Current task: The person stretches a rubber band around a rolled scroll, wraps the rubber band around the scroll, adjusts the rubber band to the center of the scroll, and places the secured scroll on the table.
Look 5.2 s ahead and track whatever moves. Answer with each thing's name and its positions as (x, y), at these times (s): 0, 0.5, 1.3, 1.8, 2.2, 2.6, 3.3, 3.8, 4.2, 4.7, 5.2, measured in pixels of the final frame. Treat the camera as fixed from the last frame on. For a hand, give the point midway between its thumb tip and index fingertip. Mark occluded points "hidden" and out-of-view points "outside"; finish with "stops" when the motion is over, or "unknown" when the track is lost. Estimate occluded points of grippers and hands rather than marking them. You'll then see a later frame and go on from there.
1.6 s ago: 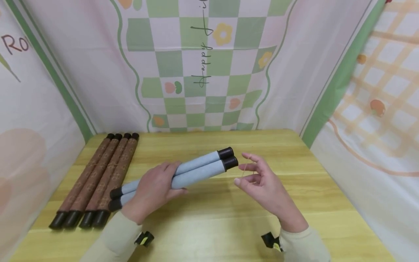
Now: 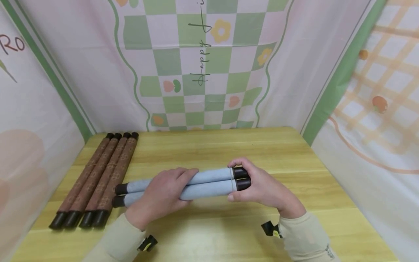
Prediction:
thin tan rubber band: (234, 180) (229, 184) (225, 186) (222, 186) (219, 182) (215, 179) (216, 181) (220, 180) (217, 180) (213, 185) (218, 177)
left hand: (204, 185) (221, 188) (219, 189) (220, 184) (216, 177) (212, 175) (213, 176) (210, 173) (209, 173) (212, 177) (206, 168)
right hand: (237, 182) (231, 184) (234, 186) (226, 190) (228, 184) (230, 187) (220, 205) (227, 200) (224, 191) (213, 212) (226, 216)

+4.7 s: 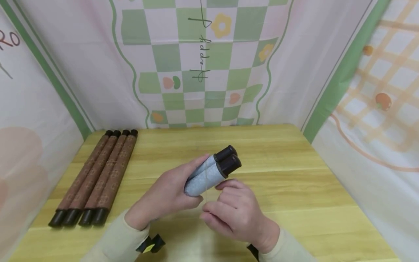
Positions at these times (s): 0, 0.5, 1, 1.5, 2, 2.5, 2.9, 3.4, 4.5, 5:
light blue rolled scroll: (186, 190) (179, 181) (178, 180) (175, 178) (176, 183) (180, 187) (182, 188) (173, 188) (164, 190) (163, 192)
thin tan rubber band: (213, 184) (218, 176) (217, 178) (213, 174) (214, 184) (223, 190) (227, 194) (229, 195) (216, 190) (215, 193)
left hand: (212, 175) (206, 167) (204, 164) (200, 162) (200, 165) (206, 174) (207, 177) (205, 181) (212, 183) (211, 183)
right hand: (213, 211) (226, 216) (222, 224) (231, 219) (249, 195) (255, 174) (245, 170) (241, 166) (224, 180) (220, 188)

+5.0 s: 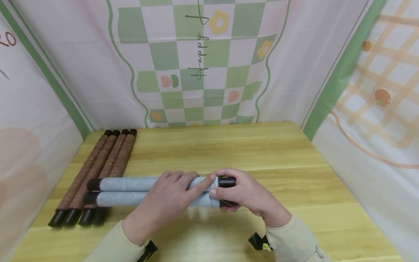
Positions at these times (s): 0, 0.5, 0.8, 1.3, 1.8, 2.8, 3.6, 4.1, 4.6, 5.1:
light blue rolled scroll: (162, 191) (163, 195) (163, 194) (164, 192) (166, 193) (170, 199) (175, 200) (166, 199) (162, 198) (162, 202)
thin tan rubber band: (214, 191) (213, 192) (212, 186) (211, 177) (206, 176) (209, 183) (214, 189) (209, 188) (207, 187) (211, 193)
right hand: (219, 186) (221, 184) (223, 178) (220, 179) (220, 182) (227, 187) (227, 198) (234, 181) (226, 180) (220, 194)

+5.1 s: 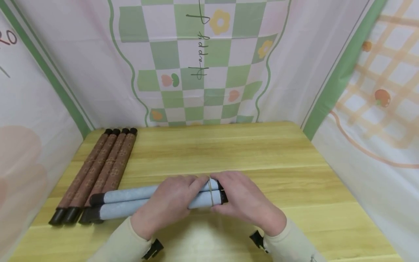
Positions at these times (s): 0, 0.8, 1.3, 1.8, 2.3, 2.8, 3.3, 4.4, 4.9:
light blue rolled scroll: (162, 201) (163, 200) (166, 200) (169, 198) (178, 194) (182, 194) (181, 193) (181, 194) (185, 195)
thin tan rubber band: (211, 192) (212, 196) (210, 197) (211, 196) (218, 191) (222, 190) (223, 189) (219, 190) hidden
left hand: (207, 189) (213, 190) (219, 191) (211, 190) (193, 189) (181, 191) (182, 191) (184, 192) (187, 193)
right hand: (220, 193) (215, 199) (213, 202) (223, 193) (228, 189) (232, 187) (235, 189) (227, 191) (223, 195)

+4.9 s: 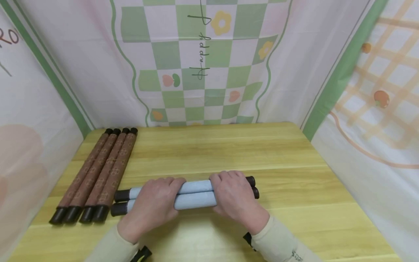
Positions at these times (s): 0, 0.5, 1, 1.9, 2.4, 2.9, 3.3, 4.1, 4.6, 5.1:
light blue rolled scroll: (186, 195) (192, 197) (192, 199) (190, 202) (189, 202) (190, 198) (191, 195) (191, 193) (191, 194) (198, 197)
left hand: (188, 193) (193, 196) (193, 198) (200, 206) (201, 207) (192, 198) (184, 199) (185, 194) (187, 195) (192, 197)
right hand: (223, 194) (216, 197) (212, 197) (224, 195) (225, 195) (226, 195) (227, 194) (231, 193) (225, 196) (215, 198)

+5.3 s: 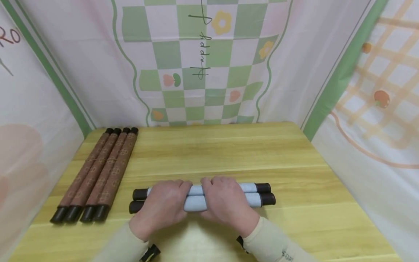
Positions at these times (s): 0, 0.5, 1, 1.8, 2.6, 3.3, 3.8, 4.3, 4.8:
light blue rolled scroll: (202, 197) (206, 199) (199, 193) (202, 193) (206, 196) (212, 198) (204, 191) stops
thin tan rubber band: hidden hidden (213, 192) (219, 193) hidden hidden (206, 191) (205, 190) (209, 191)
left hand: (195, 197) (202, 198) (192, 195) (189, 196) (194, 198) (198, 198) (190, 194) stops
right hand: (211, 198) (206, 197) (226, 192) (229, 194) (216, 197) (210, 197) (221, 191) (230, 190) (225, 192)

